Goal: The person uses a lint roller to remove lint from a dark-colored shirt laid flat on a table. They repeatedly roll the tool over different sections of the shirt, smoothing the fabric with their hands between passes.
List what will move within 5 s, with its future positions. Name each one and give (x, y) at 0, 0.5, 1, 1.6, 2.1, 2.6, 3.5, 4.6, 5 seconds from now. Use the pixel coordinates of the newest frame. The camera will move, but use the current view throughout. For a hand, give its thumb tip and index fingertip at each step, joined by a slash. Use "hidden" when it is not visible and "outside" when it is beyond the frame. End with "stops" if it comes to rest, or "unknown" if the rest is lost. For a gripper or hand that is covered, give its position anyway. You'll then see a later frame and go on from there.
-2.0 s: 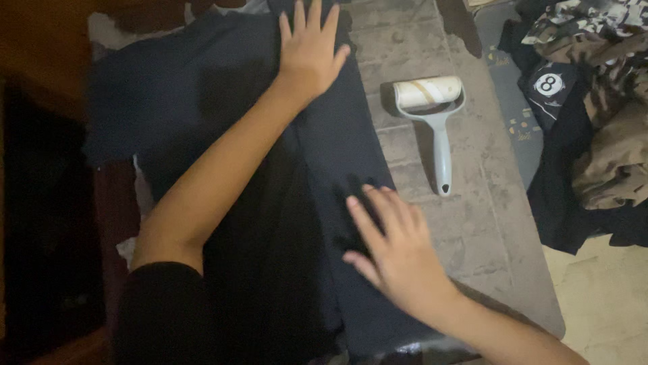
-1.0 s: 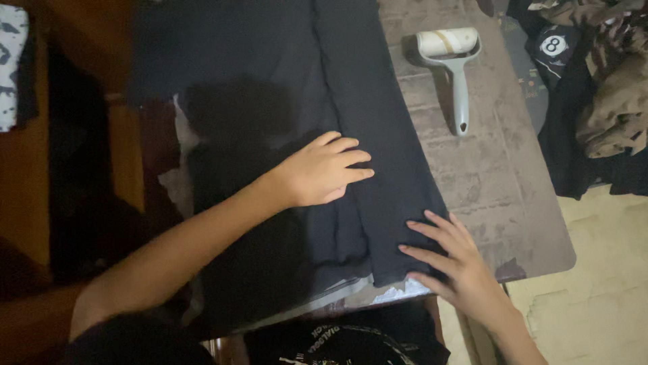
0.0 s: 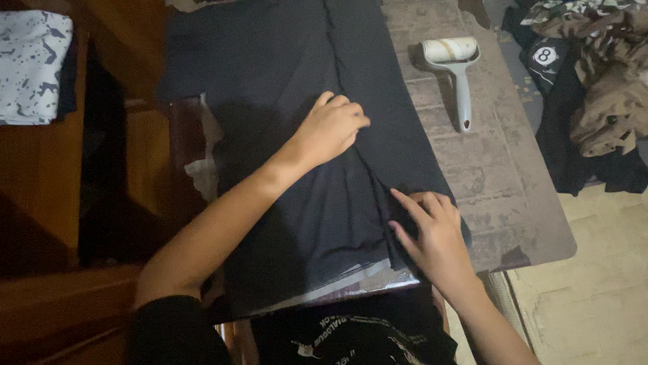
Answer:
lint roller with gray handle: (457, 68) (457, 68) (457, 68) (457, 68) (457, 68) (425, 73) (378, 109) (371, 84) (412, 180)
left hand: (358, 132)/(370, 123) (341, 117)/(358, 114) (345, 121)/(350, 114) (378, 175)/(357, 109) (370, 172)/(345, 110) (360, 158)/(343, 114) (357, 160)/(331, 102) (356, 155)/(334, 109) (353, 155)/(343, 112)
right hand: (394, 226)/(394, 191) (408, 250)/(389, 211) (415, 279)/(378, 247) (399, 169)/(407, 124) (417, 147)/(429, 115) (439, 119)/(436, 82) (412, 144)/(386, 101) (404, 119)/(378, 83) (445, 218)/(430, 175)

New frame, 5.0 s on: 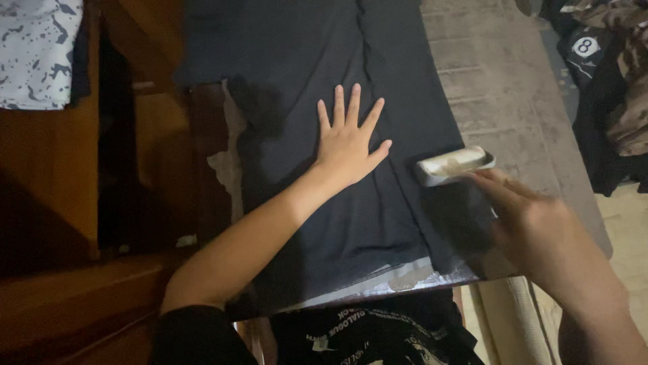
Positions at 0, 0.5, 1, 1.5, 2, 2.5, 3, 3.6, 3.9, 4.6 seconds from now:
lint roller with gray handle: (462, 175) (424, 92) (453, 158) (433, 92) (455, 153) (444, 131) (441, 122) (483, 215) (449, 148) (470, 208)
left hand: (387, 145)/(379, 100) (387, 140)/(372, 99) (390, 147)/(371, 106) (393, 148)/(374, 106) (394, 151)/(373, 113) (395, 144)/(382, 112) (391, 150)/(377, 106) (391, 151)/(385, 111) (398, 182)/(396, 147) (423, 233)/(399, 208)
right hand: (490, 216)/(478, 170) (446, 138)/(427, 92) (486, 211)/(467, 158) (452, 135)/(440, 90) (478, 192)/(466, 151) (469, 182)/(457, 135) (462, 171)/(448, 124) (514, 270)/(500, 220) (471, 200)/(456, 154) (492, 261)/(476, 211)

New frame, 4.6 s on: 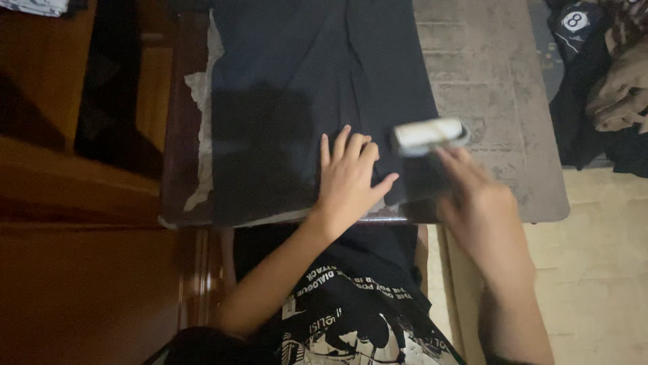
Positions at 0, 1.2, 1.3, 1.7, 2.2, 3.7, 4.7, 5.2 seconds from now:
lint roller with gray handle: (434, 145) (433, 158) (444, 188) (424, 107) (447, 189) (426, 82) (420, 41) outside
left hand: (393, 179)/(374, 154) (399, 193)/(371, 130) (400, 196)/(369, 130) (400, 197)/(370, 130) (393, 174)/(375, 131) (376, 78)/(361, 24) (378, 84)/(357, 23) (378, 84)/(368, 31)
right hand: (449, 199)/(439, 146) (445, 209)/(442, 162) (463, 244)/(455, 192) (433, 155)/(425, 107) (462, 245)/(455, 193) (441, 138)/(434, 85) (430, 94)/(426, 42) (419, 0)/outside

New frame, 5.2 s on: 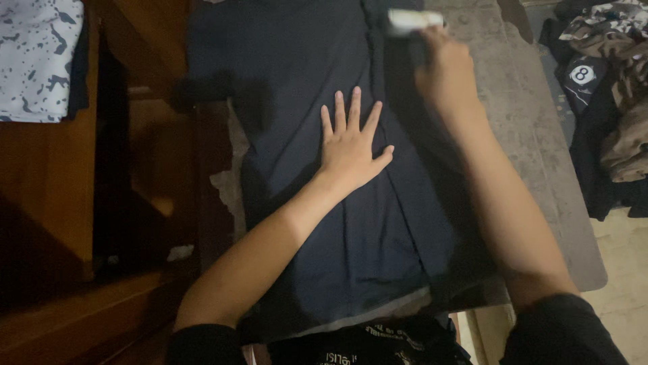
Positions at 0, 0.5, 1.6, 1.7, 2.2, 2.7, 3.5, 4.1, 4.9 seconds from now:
lint roller with gray handle: (420, 27) (444, 148) (463, 182) (475, 218) (459, 166) (502, 283) (452, 187) (413, 60) (406, 13)
left hand: (389, 150)/(376, 100) (395, 150)/(388, 100) (393, 157)/(384, 108) (392, 156)/(382, 106) (385, 145)/(367, 103) (383, 142)/(371, 102) (377, 142)/(368, 105) (381, 144)/(379, 111) (378, 141)/(382, 124)
right hand: (425, 69)/(418, 30) (468, 194)/(457, 149) (483, 235)/(471, 187) (499, 273)/(487, 224) (484, 221)/(470, 171) (537, 345)/(523, 284) (472, 244)/(462, 194) (427, 108)/(416, 61) (413, 59)/(405, 12)

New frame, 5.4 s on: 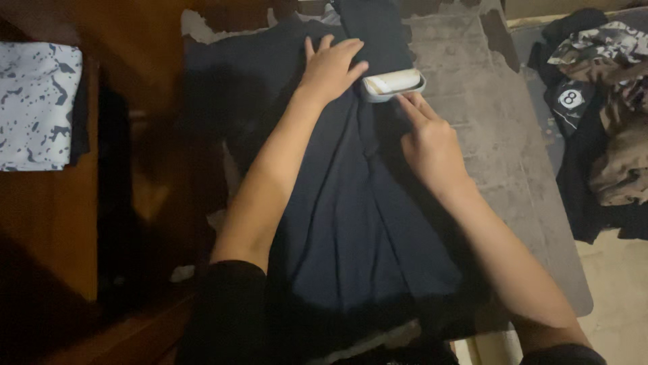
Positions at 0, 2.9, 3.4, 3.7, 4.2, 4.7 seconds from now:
lint roller with gray handle: (396, 92) (495, 86) stops
dark navy T-shirt: (342, 177) hidden (367, 160) stops
right hand: (414, 136)/(400, 93) (476, 188)/(492, 155) (453, 256)/(468, 210) (454, 262)/(470, 215) (431, 287)/(437, 239) (444, 240)/(457, 196)

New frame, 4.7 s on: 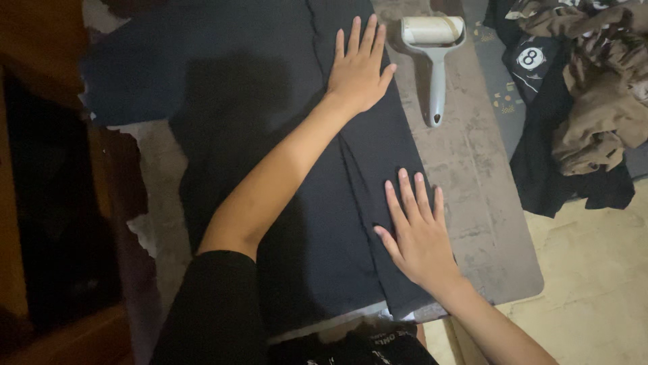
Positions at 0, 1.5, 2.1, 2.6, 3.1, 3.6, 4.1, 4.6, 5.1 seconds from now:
dark navy T-shirt: (292, 142) (292, 142) (292, 142) (292, 142) (292, 142) (279, 136) (276, 145) stops
left hand: (393, 66)/(380, 24) (363, 222)/(345, 166) (381, 265)/(360, 204) (394, 277)/(376, 223) (301, 292)/(289, 249) (244, 315)/(240, 295) (233, 298)/(233, 280) (151, 37)/outside (177, 17)/outside
right hand: (376, 228)/(389, 181) (376, 193)/(387, 151) (382, 226)/(390, 183) (401, 250)/(421, 206) (379, 283)/(398, 228) (342, 279)/(343, 271) (326, 269)/(316, 246) (240, 117)/(228, 81) (235, 116)/(229, 71)

